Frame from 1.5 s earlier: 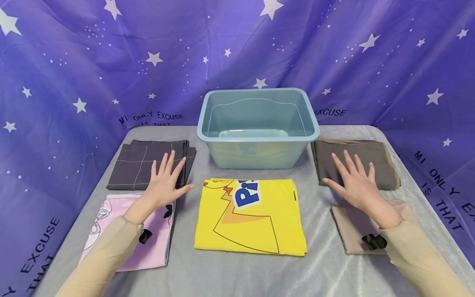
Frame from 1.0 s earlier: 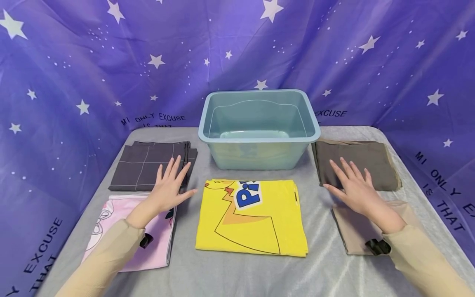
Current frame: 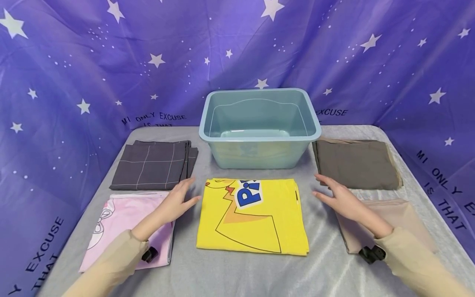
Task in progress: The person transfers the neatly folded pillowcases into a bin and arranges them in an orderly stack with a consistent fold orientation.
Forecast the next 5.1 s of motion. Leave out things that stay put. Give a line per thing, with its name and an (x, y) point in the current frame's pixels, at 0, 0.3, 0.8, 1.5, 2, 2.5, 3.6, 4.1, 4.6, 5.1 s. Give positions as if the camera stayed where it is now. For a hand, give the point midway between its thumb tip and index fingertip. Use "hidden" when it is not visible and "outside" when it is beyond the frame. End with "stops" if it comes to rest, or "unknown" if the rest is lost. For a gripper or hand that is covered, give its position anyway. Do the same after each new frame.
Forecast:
left hand: (200, 188) (201, 191) (203, 194) (205, 198) (205, 202) (209, 205) stops
right hand: (318, 184) (313, 190) (308, 196) (303, 200) (302, 200) (301, 201) (296, 206) (297, 205) (297, 203) (299, 200)

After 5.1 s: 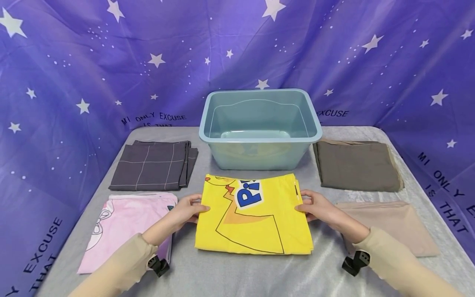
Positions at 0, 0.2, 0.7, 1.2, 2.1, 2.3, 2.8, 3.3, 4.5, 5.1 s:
yellow cartoon pillowcase: (252, 213) (253, 213) (254, 212) (256, 210) (258, 205) (259, 203) (259, 197) (260, 190) (261, 164) (263, 153)
left hand: (212, 206) (211, 206) (211, 204) (211, 202) (207, 196) (207, 194) (205, 187) (204, 179) (208, 153) (212, 141)
right hand: (299, 202) (299, 201) (303, 199) (306, 196) (313, 190) (314, 188) (318, 182) (321, 171) (321, 144) (320, 134)

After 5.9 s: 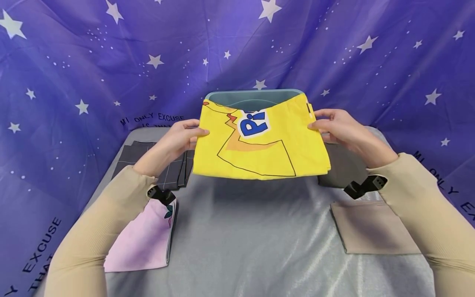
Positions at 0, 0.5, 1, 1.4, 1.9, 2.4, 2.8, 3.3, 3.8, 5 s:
yellow cartoon pillowcase: (260, 140) (260, 134) (260, 128) (259, 123) (260, 118) (259, 114) (260, 111) (259, 111) (259, 112) (252, 133)
left hand: (212, 129) (214, 121) (216, 115) (217, 109) (218, 103) (218, 100) (219, 97) (219, 98) (217, 101) (213, 103)
right hand: (312, 121) (311, 115) (309, 108) (307, 103) (306, 99) (305, 96) (304, 93) (304, 93) (304, 96) (304, 100)

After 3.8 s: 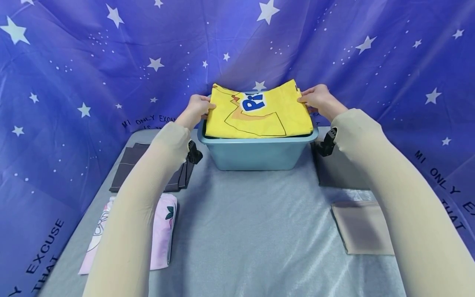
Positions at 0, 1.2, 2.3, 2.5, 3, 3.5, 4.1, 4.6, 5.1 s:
yellow cartoon pillowcase: (258, 113) (251, 134) stops
left hand: (217, 103) (212, 105) (210, 107) (210, 110) (206, 117) (199, 130) (194, 149) (188, 157) (176, 163)
right hand: (303, 96) (303, 101) (299, 107) (299, 108) (295, 115) (286, 125) (269, 145) (253, 160) (234, 168)

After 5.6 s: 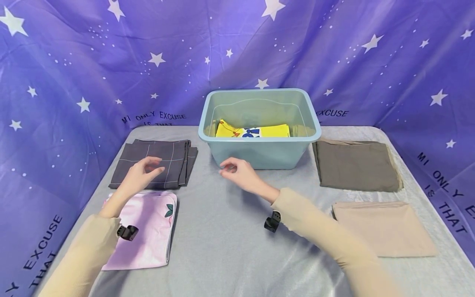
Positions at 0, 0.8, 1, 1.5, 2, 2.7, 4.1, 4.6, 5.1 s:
left hand: (164, 164) (145, 167) (142, 168) (135, 168) (127, 167) (121, 167) (119, 174) stops
right hand: (223, 170) (210, 175) (208, 176) (201, 176) (198, 176) (192, 173) (186, 174) (183, 174) (180, 175)

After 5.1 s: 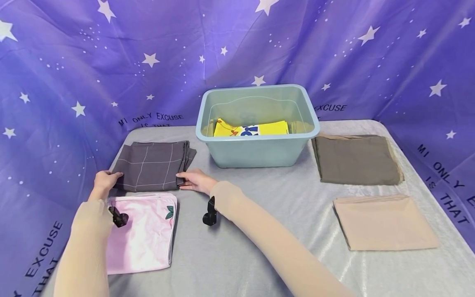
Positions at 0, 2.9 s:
right hand: (179, 176) (180, 167)

